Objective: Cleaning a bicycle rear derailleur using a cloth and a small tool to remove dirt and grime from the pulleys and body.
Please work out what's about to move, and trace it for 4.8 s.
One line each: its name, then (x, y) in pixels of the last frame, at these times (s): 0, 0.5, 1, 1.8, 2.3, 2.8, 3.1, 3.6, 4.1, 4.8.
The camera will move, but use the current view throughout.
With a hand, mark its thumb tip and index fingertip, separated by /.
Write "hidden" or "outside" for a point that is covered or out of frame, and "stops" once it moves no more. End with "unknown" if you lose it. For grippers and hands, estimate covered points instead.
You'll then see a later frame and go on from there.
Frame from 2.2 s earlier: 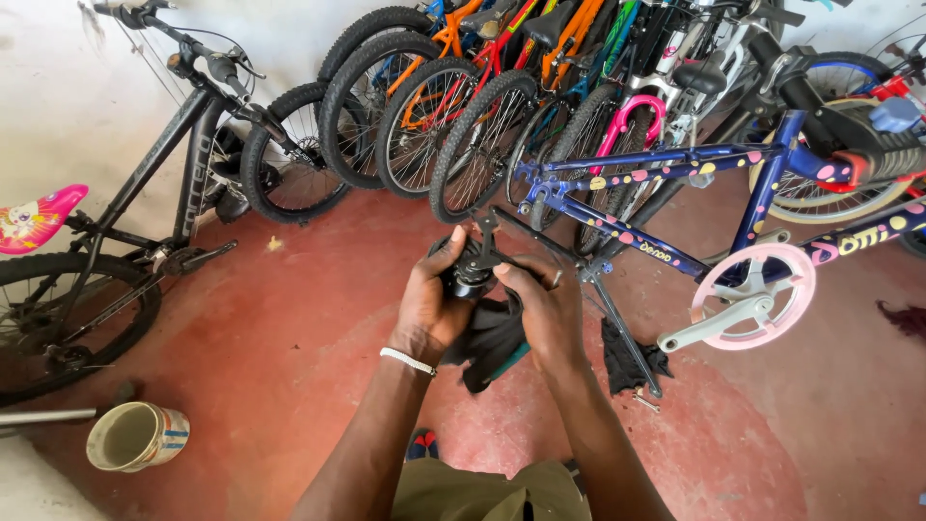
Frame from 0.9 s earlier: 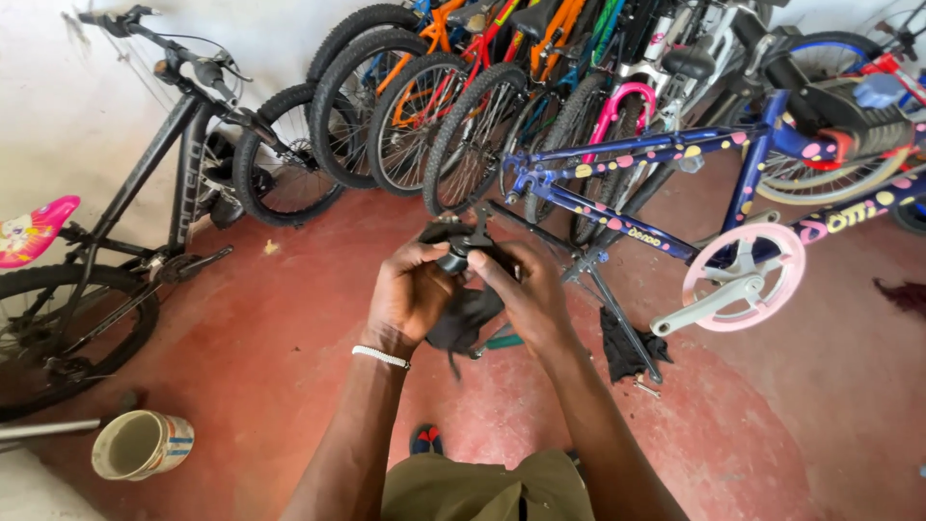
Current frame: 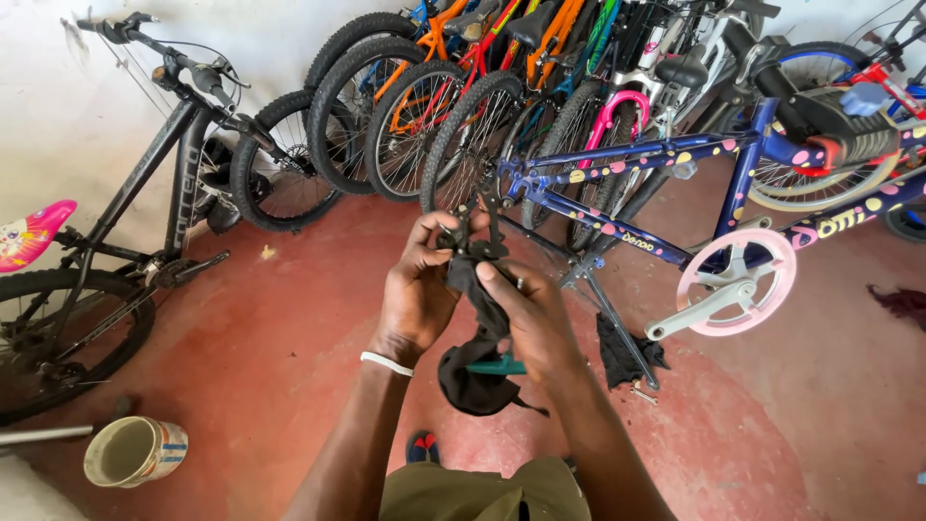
black rear derailleur: (475, 239) (469, 234) (463, 234) (460, 231) (483, 241) (462, 259) (474, 267) (489, 271) stops
black cleaning cloth: (477, 347) (450, 334) (460, 344) (457, 334) (471, 336) (466, 331) (456, 343) (492, 331) (471, 353) (491, 339)
green T-handle wrench: (495, 366) (473, 362) (469, 372) (470, 374) (485, 361) (482, 361) (482, 366) (505, 338) hidden hidden
left hand: (451, 250)/(454, 216) (457, 252)/(451, 246) (456, 252)/(458, 249) (452, 237)/(450, 248) (475, 243)/(473, 255) (437, 225)/(439, 238) (466, 236)/(464, 248) (487, 236)/(483, 253) (474, 227)/(481, 245) (489, 250)/(497, 248)
right hand: (480, 267)/(476, 288) (478, 262)/(468, 295) (484, 267)/(466, 291) (489, 279)/(488, 301) (518, 263)/(512, 284) (472, 276)/(476, 274) (497, 271)/(484, 276) (524, 258)/(522, 263) (479, 273)/(497, 252) (508, 267)/(511, 259)

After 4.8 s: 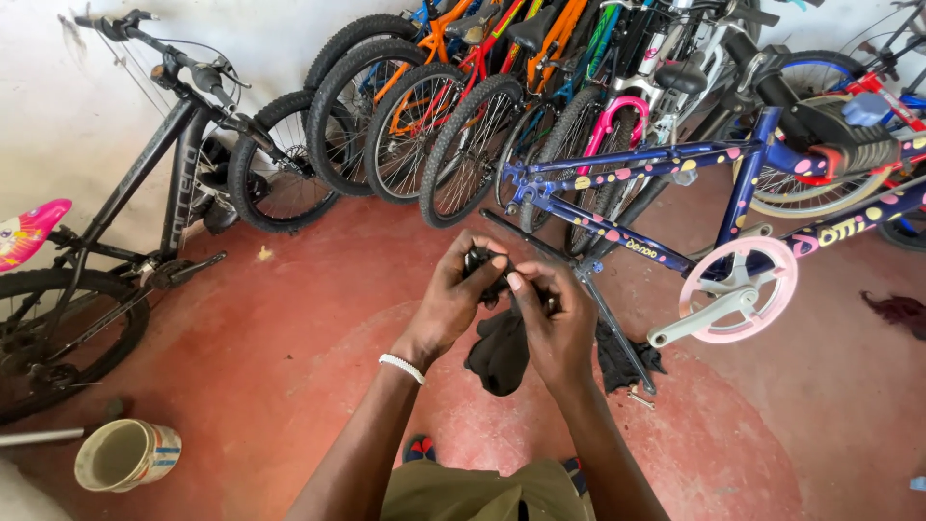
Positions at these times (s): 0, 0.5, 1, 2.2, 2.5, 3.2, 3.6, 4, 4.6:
black rear derailleur: (495, 278) (502, 269) (487, 255) (507, 241) (484, 238) (495, 254) (488, 254) (512, 253) (458, 192)
black cleaning cloth: (499, 347) (490, 345) (487, 344) (484, 339) (469, 337) (465, 346) (446, 354) (453, 329) (466, 344)
green T-handle wrench: hidden hidden hidden (533, 310) (501, 321) (581, 273) (543, 304) (559, 298) hidden
left hand: (497, 257)/(505, 255) (491, 252)/(501, 248) (486, 238)/(490, 231) (507, 226)/(523, 209) (458, 200)/(497, 202) (480, 214)/(507, 214) (450, 203)/(495, 214) (476, 213)/(515, 217) (454, 201)/(453, 180)
right hand: (518, 275)/(520, 267) (518, 274)/(519, 269) (512, 282)/(513, 273) (511, 239)/(517, 234) (491, 224)/(498, 223) (521, 192)/(534, 204) (526, 196)/(532, 208) (570, 183)/(572, 195) (457, 230)/(483, 232)

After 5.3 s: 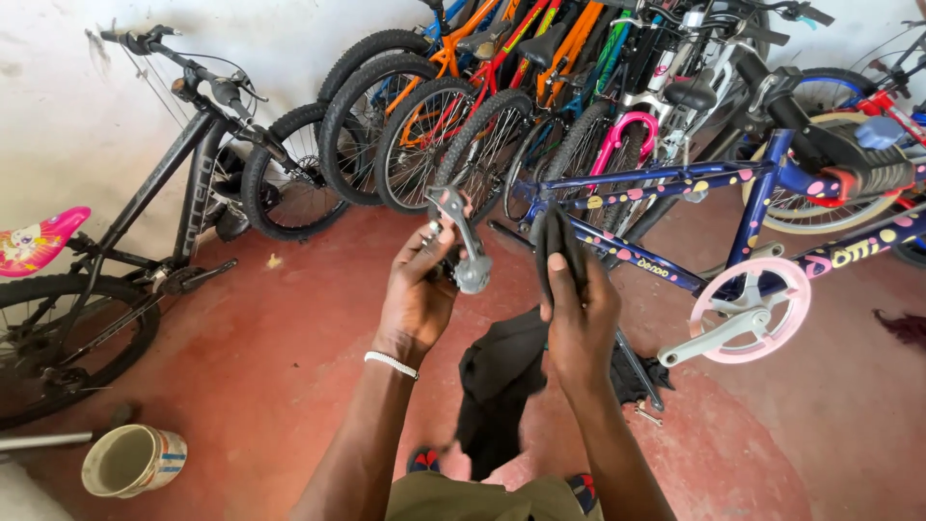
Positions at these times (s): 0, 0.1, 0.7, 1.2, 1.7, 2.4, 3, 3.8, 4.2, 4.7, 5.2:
black rear derailleur: (459, 243) (465, 252) (483, 271) (502, 284) (498, 283) (497, 280) (509, 287) (496, 304) (494, 306) (504, 296) (501, 295)
black cleaning cloth: (506, 365) (515, 355) (488, 377) (501, 347) (503, 331) (523, 317) (507, 337) (508, 330) (455, 363) (488, 349) (523, 327)
green T-handle wrench: hidden hidden hidden hidden (511, 337) (542, 343) (536, 339) (544, 346) (523, 337) (531, 333) (605, 324)
left hand: (448, 231)/(450, 223) (460, 234)/(460, 221) (476, 238)/(484, 230) (504, 252)/(506, 233) (500, 247)/(484, 217) (499, 239)/(508, 217) (515, 256)/(532, 239) (504, 260)/(513, 249) (509, 260)/(520, 254) (523, 240)/(529, 237) (512, 242)/(523, 235)
right hand: (559, 254)/(538, 281) (547, 255)/(527, 265) (515, 280)/(496, 269) (525, 252)/(520, 226) (521, 235)/(510, 236) (530, 248)/(535, 228) (555, 241)/(543, 254) (549, 251)/(552, 235) (540, 254)/(526, 230) (534, 295)/(519, 277) (563, 265)/(562, 272)

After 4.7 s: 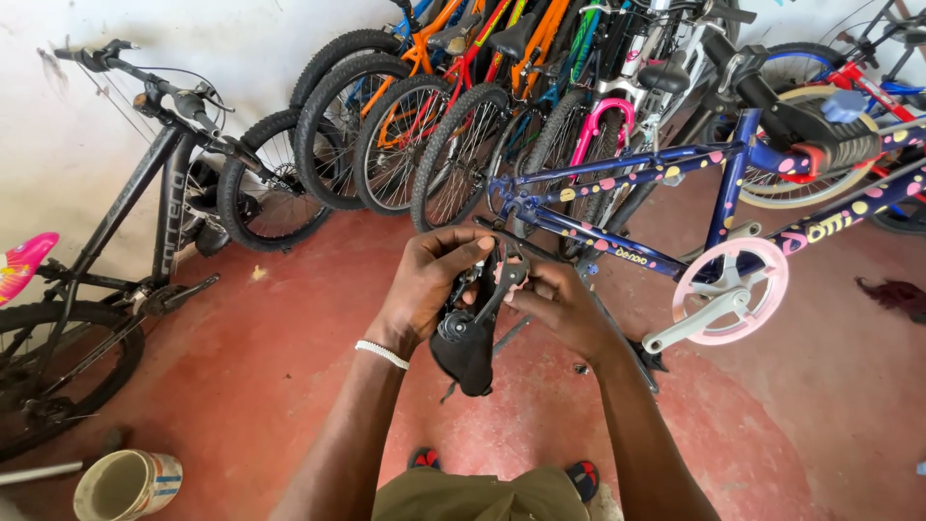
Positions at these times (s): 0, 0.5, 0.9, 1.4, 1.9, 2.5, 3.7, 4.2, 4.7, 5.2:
black rear derailleur: (477, 300) (475, 299) (471, 307) (475, 314) (483, 311) (479, 314) (486, 311) (490, 321) (489, 330) (496, 334)
black cleaning cloth: (466, 355) (500, 329) (492, 345) (480, 349) (496, 337) (495, 339) (498, 343) (525, 345) stops
green T-handle wrench: (509, 334) (581, 321) (651, 308) (657, 307) (663, 306) (549, 343) (545, 344) (571, 342) (570, 351) (555, 353)
left hand: (493, 242)/(500, 237) (482, 244)/(493, 236) (486, 265)/(493, 255) (491, 274)/(498, 265) (493, 276)/(494, 273) (494, 266)/(501, 254) (492, 265)/(493, 262) (500, 287)/(505, 277) (499, 284)/(510, 281) (502, 287)/(508, 289)
right hand: (510, 295)/(494, 278) (536, 263)/(536, 271) (529, 280)/(523, 261) (530, 281)/(516, 265) (523, 280)/(520, 260) (509, 278)/(508, 271) (526, 271)/(530, 275) (528, 264)/(518, 270) (526, 285)/(521, 284) (524, 278)/(520, 280)

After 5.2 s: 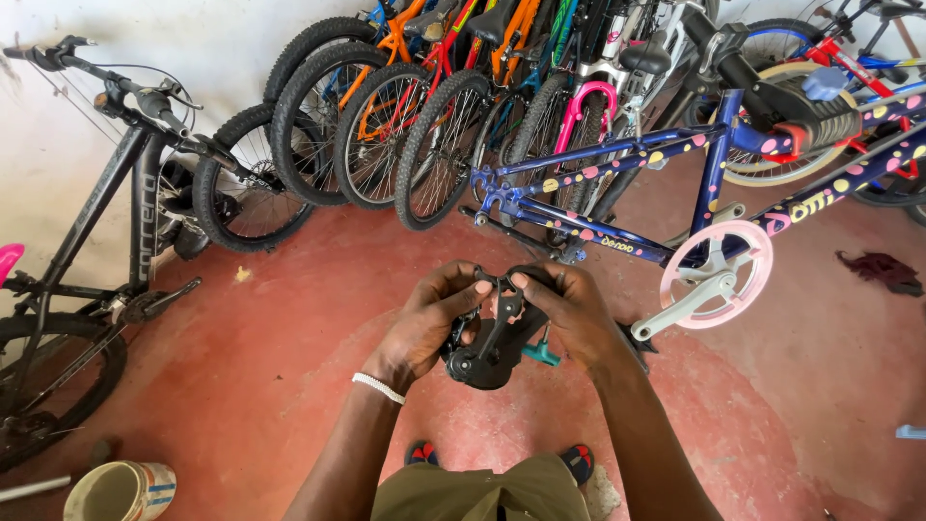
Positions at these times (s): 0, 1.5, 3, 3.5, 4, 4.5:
black rear derailleur: (482, 333) (488, 328) (472, 307) (476, 309) (477, 307) (480, 289)
green T-handle wrench: (543, 350) (530, 350) (556, 331) (547, 329) (537, 332) (527, 336)
left hand: (486, 285)/(493, 287) (482, 288)/(492, 291) (474, 270)/(481, 247) (479, 270)/(494, 255) (487, 264)/(490, 251) (478, 236)/(488, 235)
right hand: (508, 275)/(504, 277) (516, 274)/(509, 278) (518, 238)/(498, 247) (507, 248)/(499, 240) (504, 258)/(502, 249) (505, 239)/(503, 235)

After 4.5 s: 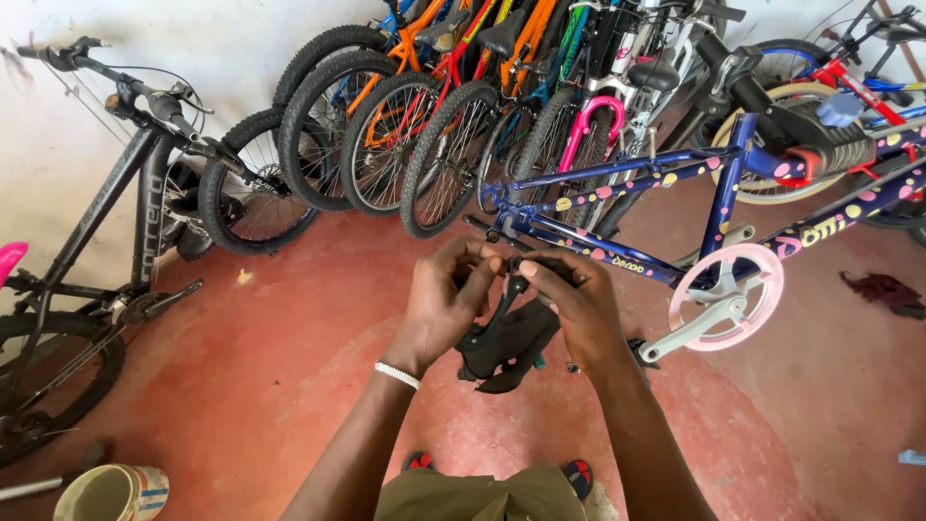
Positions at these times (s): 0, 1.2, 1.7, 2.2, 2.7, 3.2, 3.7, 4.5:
black rear derailleur: (492, 311) (486, 340) (490, 339) (506, 324) (515, 330) (522, 317) (553, 283) (546, 266)
black cleaning cloth: (514, 347) (523, 366) (522, 389) (489, 397) (523, 394) (500, 420) (507, 395) (521, 385)
green T-handle wrench: (540, 362) (572, 372) (559, 378) (544, 385) (482, 401) (489, 392) hidden hidden
left hand: (492, 258)/(501, 256) (475, 278)/(488, 280) (472, 287)/(482, 291) (490, 265)/(499, 266) (502, 271)/(497, 281) (517, 260)/(518, 265) (540, 263)/(547, 274) (516, 248)/(528, 258)
right hand: (520, 262)/(517, 257) (533, 290)/(536, 308) (543, 307)/(535, 319) (524, 285)/(518, 280) (540, 282)/(543, 323) (547, 285)/(531, 311) (559, 281)/(540, 309) (553, 255)/(566, 279)

